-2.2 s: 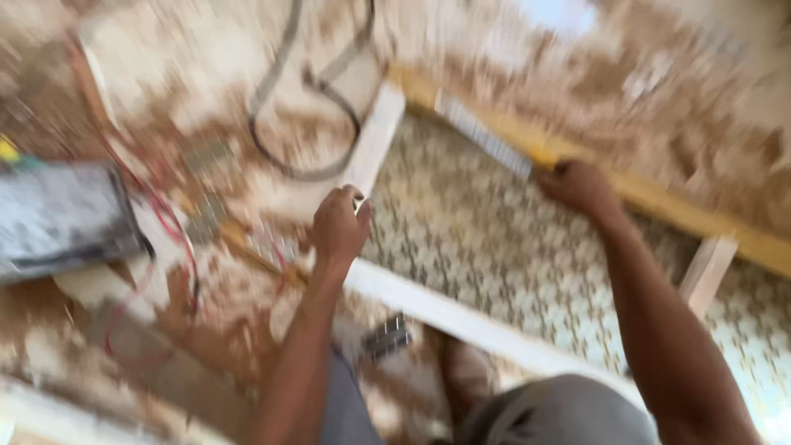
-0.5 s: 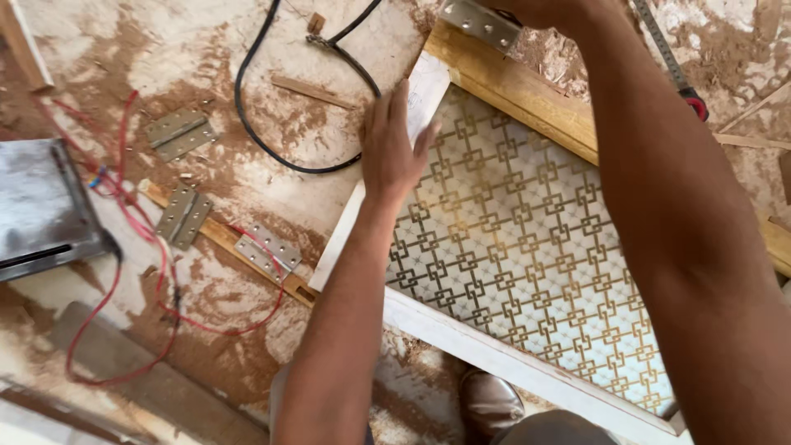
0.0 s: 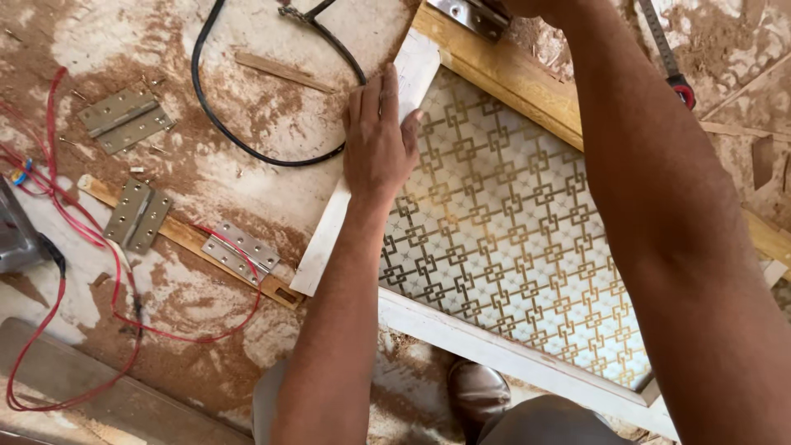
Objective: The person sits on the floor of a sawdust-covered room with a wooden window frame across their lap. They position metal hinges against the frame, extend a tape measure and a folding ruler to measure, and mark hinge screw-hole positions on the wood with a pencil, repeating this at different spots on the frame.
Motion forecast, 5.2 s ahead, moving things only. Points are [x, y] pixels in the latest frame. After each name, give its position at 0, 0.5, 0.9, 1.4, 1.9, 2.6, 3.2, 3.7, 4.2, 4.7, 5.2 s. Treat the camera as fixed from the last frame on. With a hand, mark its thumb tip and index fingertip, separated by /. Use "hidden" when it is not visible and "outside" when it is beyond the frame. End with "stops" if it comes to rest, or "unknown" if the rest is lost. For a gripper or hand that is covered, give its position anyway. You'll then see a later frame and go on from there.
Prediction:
steel butt hinge: [469, 33] [471, 71] [469, 253] [376, 273] [343, 270] [333, 268] [333, 264] [337, 265] [334, 266] [333, 267] [391, 303]
pen with yellow cap: hidden hidden [493, 226] [396, 260] [360, 262] [341, 258] [445, 292] [411, 316] [410, 316] [449, 326] [442, 357]
left hand: [416, 111]/[387, 66] [335, 108]/[330, 86] [306, 287]/[298, 279] [338, 299]/[330, 283] [336, 288]/[325, 278] [321, 279]/[298, 261] [316, 278]/[297, 265] [317, 277]/[301, 266] [315, 278]/[297, 267] [315, 280]/[298, 269] [384, 310]/[368, 306]

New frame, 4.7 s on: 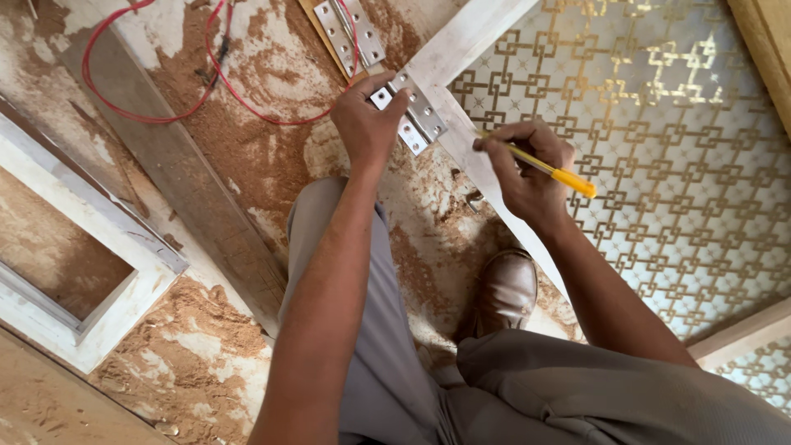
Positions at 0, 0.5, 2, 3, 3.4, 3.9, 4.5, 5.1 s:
steel butt hinge: [409, 111] [455, 172] [457, 165] [457, 157] [464, 164] stops
pen with yellow cap: [540, 166] [510, 205] [499, 213] [507, 209] [546, 201] [529, 203] [553, 143] [495, 110]
left hand: [405, 92]/[391, 74] [455, 157]/[440, 148] [452, 157]/[438, 166] [465, 155]/[452, 164] [465, 155]/[455, 165] [461, 156]/[452, 164] [466, 154]/[453, 165] [464, 153]/[457, 157]
right hand: [492, 137]/[494, 137] [475, 178]/[481, 165] [477, 177]/[477, 175] [479, 179]/[480, 173] [503, 167]/[505, 164] [496, 178]/[499, 172] [503, 144]/[496, 129] [461, 132]/[455, 122]

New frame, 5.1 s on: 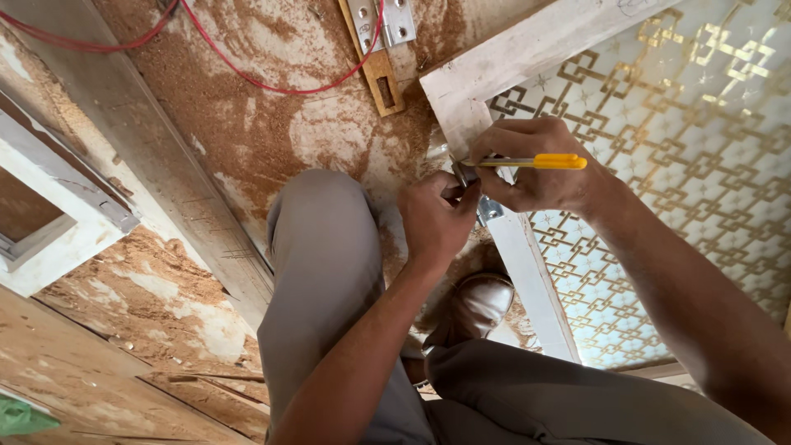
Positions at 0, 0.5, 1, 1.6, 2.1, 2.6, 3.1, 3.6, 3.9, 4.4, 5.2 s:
pen with yellow cap: [529, 162] [501, 152] [507, 138] [522, 141] [540, 142] [531, 157] [573, 138] [546, 209] [539, 218] [551, 253] [545, 274]
left hand: [478, 184]/[469, 184] [478, 186]/[467, 189] [481, 188]/[463, 197] stops
right hand: [484, 172]/[480, 160] [464, 168]/[474, 158] [464, 165]/[465, 156] [475, 159]/[491, 151] [484, 159]/[492, 155] [481, 169]/[487, 157] [502, 144]/[507, 142] [491, 174]/[501, 169] [487, 178]/[496, 172] [503, 217]/[508, 207] [504, 250]/[508, 239]

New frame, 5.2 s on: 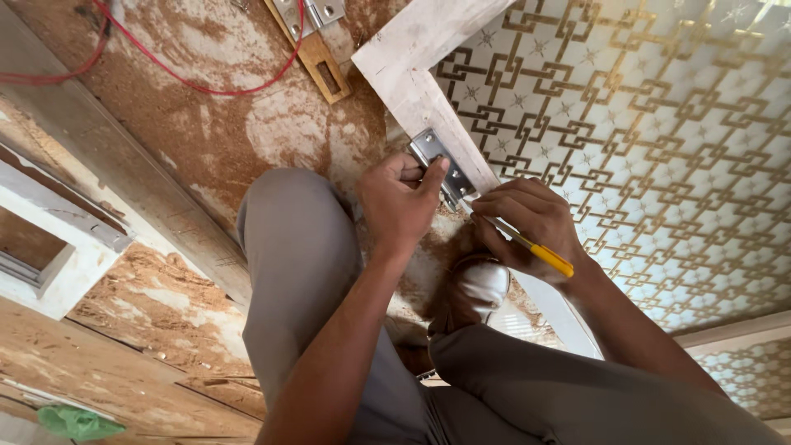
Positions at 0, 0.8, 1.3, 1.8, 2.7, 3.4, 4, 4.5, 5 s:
steel butt hinge: [441, 167] [444, 169] [396, 222] [277, 253] [312, 254] [379, 240] [410, 207] [404, 205] [444, 255]
pen with yellow cap: [525, 244] [526, 252] [537, 287] [545, 314] outside outside outside outside [690, 424]
red and black tape measure: hidden hidden hidden hidden outside outside outside outside [705, 435]
wooden window frame with gold-patterned glass: [637, 167] [637, 167] [637, 167] [680, 203] [687, 334] [685, 246] stops
left hand: [444, 161]/[433, 176] [440, 165]/[430, 180] [383, 224]/[372, 236] [275, 244]/[272, 249] [308, 228]/[302, 223] [361, 218]/[352, 203] [395, 195]/[383, 195] [390, 183]/[374, 188] [455, 226]/[437, 215]
right hand: [481, 223]/[480, 211] [488, 220]/[492, 213] [570, 277]/[577, 267] [522, 280]/[546, 270] outside/[563, 442] outside unknown

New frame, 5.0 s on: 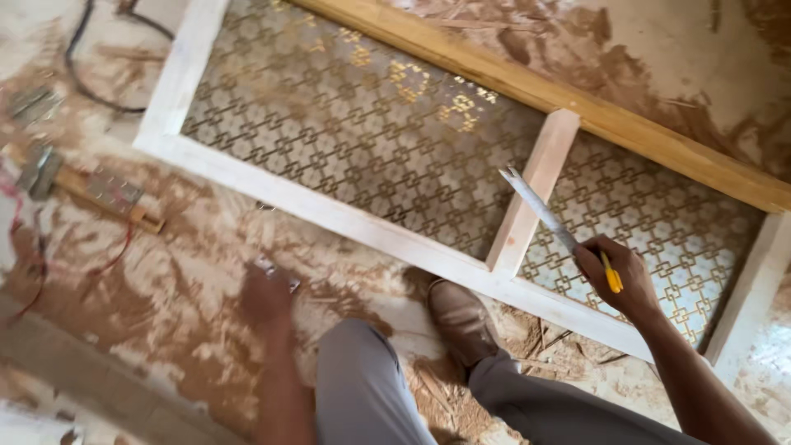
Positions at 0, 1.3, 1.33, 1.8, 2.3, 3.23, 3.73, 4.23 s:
pen with yellow cap: [609, 272] hidden hidden [644, 87] [609, 97] [605, 103] stops
red and black tape measure: [586, 257] [611, 113] [609, 113] [611, 97] [584, 105] stops
left hand: [292, 259]/[281, 263] [382, 37]/[378, 47] [381, 38]/[377, 48] unknown
right hand: [578, 249]/[580, 251] [598, 104]/[602, 111] [595, 105]/[600, 112] [604, 97]/[616, 111] [576, 107]/[590, 110] [573, 113]/[591, 113] stops

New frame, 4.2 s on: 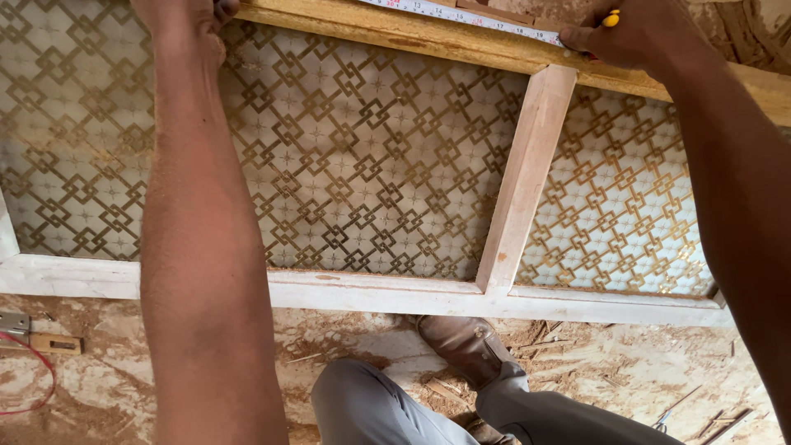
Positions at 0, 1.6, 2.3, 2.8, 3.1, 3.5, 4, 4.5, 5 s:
pen with yellow cap: [611, 19] hidden [538, 318] [540, 303] [547, 297] [546, 295] [544, 293] [531, 327] [512, 334]
red and black tape measure: [582, 44] hidden [508, 328] [507, 311] [509, 309] [507, 309] [509, 305] [510, 323] [499, 324]
left hand: outside/[202, 11] [259, 328]/[262, 319] [270, 270]/[286, 273] [280, 254]/[290, 261] [284, 244]/[291, 255] [284, 245]/[288, 256] [284, 240]/[289, 252] [263, 273]/[267, 289] [259, 276]/[261, 299]
right hand: [565, 40]/[588, 36] [559, 199]/[564, 187] [505, 308]/[514, 299] [506, 292]/[516, 280] [510, 288]/[521, 277] [511, 287]/[523, 276] [510, 286]/[521, 274] [500, 312]/[517, 306] [492, 312]/[509, 307]

